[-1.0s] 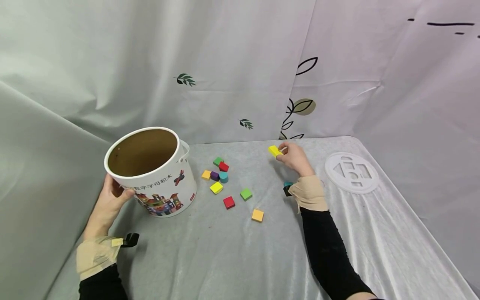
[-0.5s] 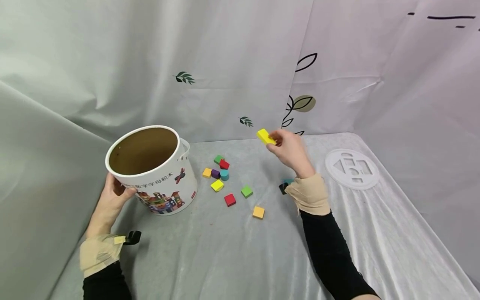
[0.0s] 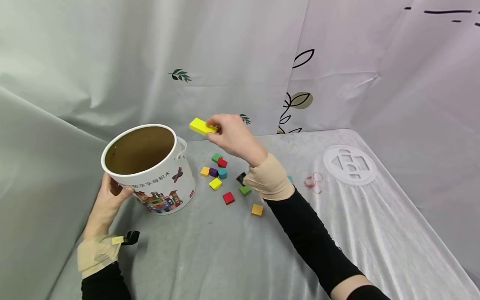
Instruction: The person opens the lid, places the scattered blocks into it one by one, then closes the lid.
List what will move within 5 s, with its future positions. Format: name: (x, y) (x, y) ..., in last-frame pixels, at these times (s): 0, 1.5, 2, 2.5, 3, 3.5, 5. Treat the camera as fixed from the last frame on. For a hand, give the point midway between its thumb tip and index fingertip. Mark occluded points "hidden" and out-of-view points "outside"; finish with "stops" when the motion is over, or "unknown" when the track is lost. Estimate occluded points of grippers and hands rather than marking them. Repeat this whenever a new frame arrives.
long yellow block: (202, 127) (147, 165) hidden hidden hidden hidden hidden
right hand: (202, 131) (143, 159) (142, 158) (142, 157) (142, 151) (193, 142) (286, 175)

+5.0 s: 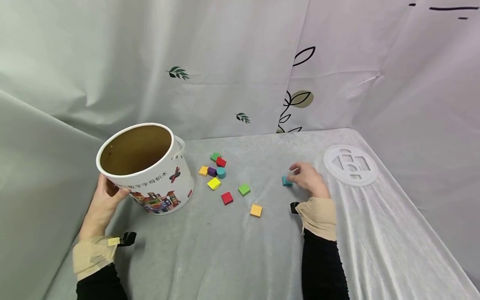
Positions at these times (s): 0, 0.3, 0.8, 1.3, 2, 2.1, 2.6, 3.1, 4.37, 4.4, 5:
teal square block: (287, 181) (287, 179) (287, 179) (288, 178) (285, 171) (284, 170) (274, 164) (247, 149) (143, 146) (144, 146) (148, 164)
right hand: (286, 175) (283, 179) (282, 181) (284, 181) (280, 172) (280, 171) (270, 163) (240, 148) (133, 144) stops

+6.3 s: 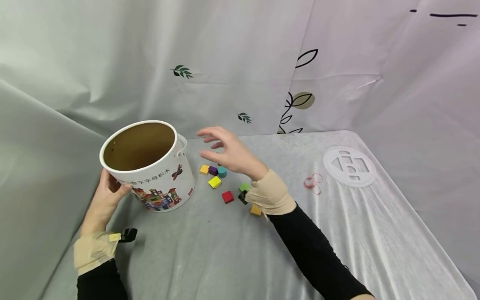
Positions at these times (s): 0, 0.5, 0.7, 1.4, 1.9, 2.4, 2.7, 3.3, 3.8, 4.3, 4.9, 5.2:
orange square block: (256, 210) (256, 210) (256, 210) (256, 210) (254, 204) (245, 190) (225, 171) (177, 149) (160, 140) (151, 144) hidden hidden
right hand: (192, 144) (229, 181) (240, 198) (252, 214) (250, 207) (239, 194) (218, 175) (165, 153) (148, 142) (138, 144) (140, 148) (140, 149)

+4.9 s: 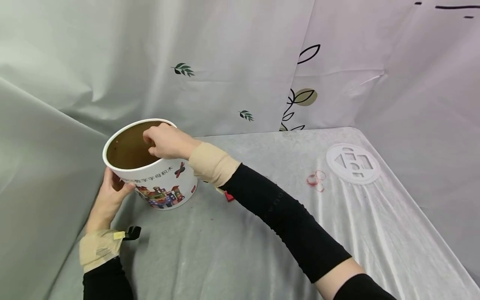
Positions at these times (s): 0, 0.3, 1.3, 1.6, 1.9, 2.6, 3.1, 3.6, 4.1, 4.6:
right hand: (142, 147) (142, 148) (201, 153) (222, 165) (230, 173) (233, 184) (238, 188) (241, 189) (241, 188) (240, 181)

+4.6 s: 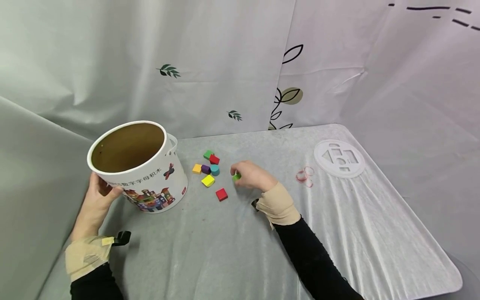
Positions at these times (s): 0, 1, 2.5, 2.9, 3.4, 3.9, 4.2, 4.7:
light green square block: (236, 178) (237, 171) (143, 141) (136, 148) hidden hidden hidden hidden
right hand: (230, 181) (228, 174) (130, 143) (123, 151) (127, 153) (125, 153) (137, 151) (198, 167)

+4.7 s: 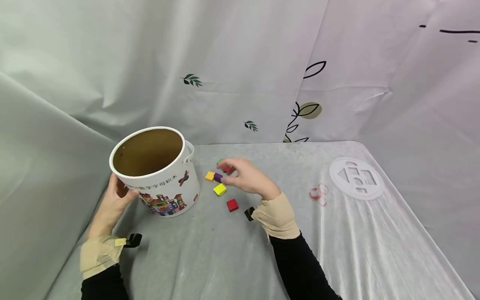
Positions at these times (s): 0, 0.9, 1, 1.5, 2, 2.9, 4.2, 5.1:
red square block: (233, 205) (233, 205) (231, 204) (231, 204) (233, 198) (229, 177) (154, 155) (146, 173)
right hand: (214, 176) (225, 209) (224, 211) (225, 211) (225, 201) (221, 180) (146, 156) (147, 152)

